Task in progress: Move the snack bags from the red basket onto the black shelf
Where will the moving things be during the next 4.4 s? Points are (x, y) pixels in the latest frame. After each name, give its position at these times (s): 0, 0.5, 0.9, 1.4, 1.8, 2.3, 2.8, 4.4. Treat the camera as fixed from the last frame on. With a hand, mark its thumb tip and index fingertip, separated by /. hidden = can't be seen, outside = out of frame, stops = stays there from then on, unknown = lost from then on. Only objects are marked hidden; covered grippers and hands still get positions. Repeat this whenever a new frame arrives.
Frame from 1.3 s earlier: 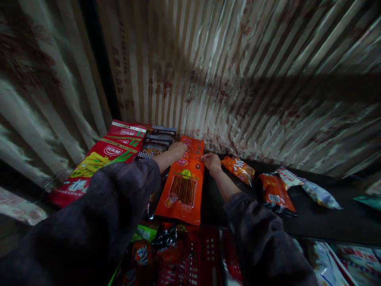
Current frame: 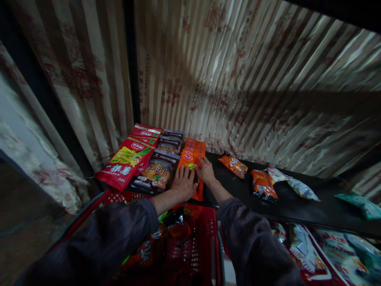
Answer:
small orange and black snack bag: (179, 222) (179, 222) (179, 222) (179, 222) (179, 222) (179, 222) (179, 222) (176, 237)
left hand: (196, 184)/(193, 171) (196, 185)/(192, 172) (195, 185)/(192, 173) (195, 185)/(192, 172) (195, 184)/(192, 172) (196, 183)/(192, 171) (183, 194)/(185, 181) (160, 239)/(161, 236)
right hand: (196, 165)/(198, 158) (195, 165)/(195, 161) (196, 165)/(196, 162) (196, 169)/(198, 164) (200, 171)/(201, 167) (199, 184)/(199, 177) (199, 184)/(198, 177) (186, 233)/(180, 224)

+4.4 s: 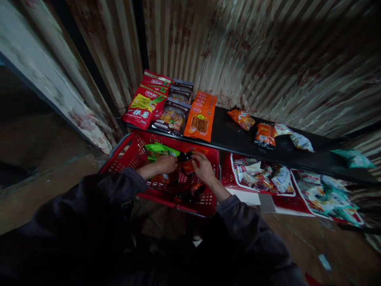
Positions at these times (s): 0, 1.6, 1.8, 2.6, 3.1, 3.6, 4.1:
orange snack stick packet: hidden (176, 174) (179, 172) (193, 150) (187, 159) (193, 157) (196, 157)
small orange and black snack bag: (186, 164) (194, 157) stops
left hand: (175, 166)/(175, 166) (172, 171)/(173, 173) (183, 160)/(179, 162) (182, 125)/(184, 127) (184, 133)/(184, 137) (189, 135)/(189, 139) (189, 148)/(189, 152)
right hand: (194, 162)/(189, 158) (181, 180)/(186, 185) (184, 173)/(188, 179) (201, 147)/(197, 149) (202, 148)/(198, 149) (210, 142)/(209, 144) (213, 140)/(213, 142)

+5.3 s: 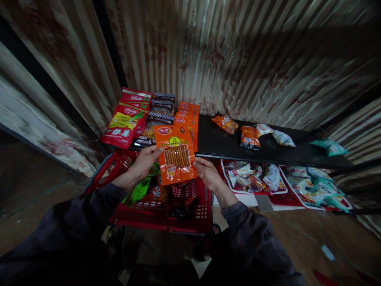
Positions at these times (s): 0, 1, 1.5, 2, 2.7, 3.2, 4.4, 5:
orange snack stick packet: (176, 155) (183, 145) (184, 141) (186, 142) (189, 145) (183, 161) (183, 172) (183, 173)
left hand: (168, 149)/(168, 150) (174, 155)/(176, 149) (178, 162)/(177, 145) (179, 162)/(180, 146) (183, 162)/(175, 136) (185, 160)/(186, 144) (178, 160)/(184, 165) (172, 159)/(177, 161)
right hand: (192, 163)/(191, 160) (199, 158)/(201, 156) (198, 157)/(199, 155) (200, 154)/(200, 150) (201, 159)/(199, 151) (188, 171)/(181, 163) (202, 154)/(201, 155) (202, 153)/(202, 154)

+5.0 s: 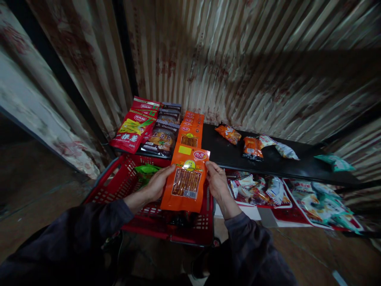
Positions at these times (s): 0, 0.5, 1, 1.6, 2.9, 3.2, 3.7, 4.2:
orange snack stick packet: (186, 180) (180, 158) (184, 155) (187, 159) (196, 161) (193, 159) (191, 160) (186, 166)
left hand: (177, 165)/(181, 168) (168, 148)/(174, 150) (178, 168)/(182, 154) (184, 176)/(183, 156) (193, 168)/(188, 156) (188, 164)/(182, 148) (184, 160)/(182, 152) (189, 165)/(192, 161)
right hand: (206, 162)/(205, 163) (197, 172)/(194, 165) (199, 170)/(200, 160) (202, 171)/(201, 160) (209, 170)/(206, 164) (204, 167)/(202, 162) (201, 167)/(200, 162) (195, 173)/(192, 163)

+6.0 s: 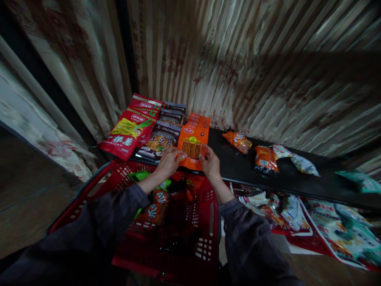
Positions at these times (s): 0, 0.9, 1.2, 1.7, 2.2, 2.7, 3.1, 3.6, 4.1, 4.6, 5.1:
orange snack stick packet: (192, 149) (192, 145) (191, 146) (191, 146) (191, 146) (192, 143) stops
left hand: (179, 156)/(185, 154) (191, 154)/(188, 145) (191, 157)/(187, 146) (191, 158)/(187, 146) (192, 158)/(187, 147) (193, 155)/(189, 144) (194, 153)/(190, 142) (195, 152)/(191, 141) (195, 151)/(189, 139) (195, 151)/(190, 141) (195, 152)/(195, 144)

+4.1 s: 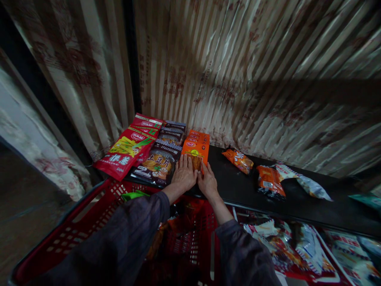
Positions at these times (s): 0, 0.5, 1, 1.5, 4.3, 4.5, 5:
orange snack stick packet: (194, 158) (194, 158) (193, 159) (191, 165) (189, 153) stops
large red and yellow snack bag: (123, 152) (123, 152) (123, 152) (122, 154) (139, 160) (139, 161) (124, 154)
left hand: (194, 171)/(189, 158) (195, 171)/(190, 159) (195, 172)/(195, 163) (137, 178)/(139, 163) (133, 131)/(132, 130) (135, 130)/(135, 130) (152, 148)/(156, 144)
right hand: (199, 173)/(201, 161) (200, 172)/(202, 162) (202, 173)/(204, 165) (173, 186)/(176, 173) unknown

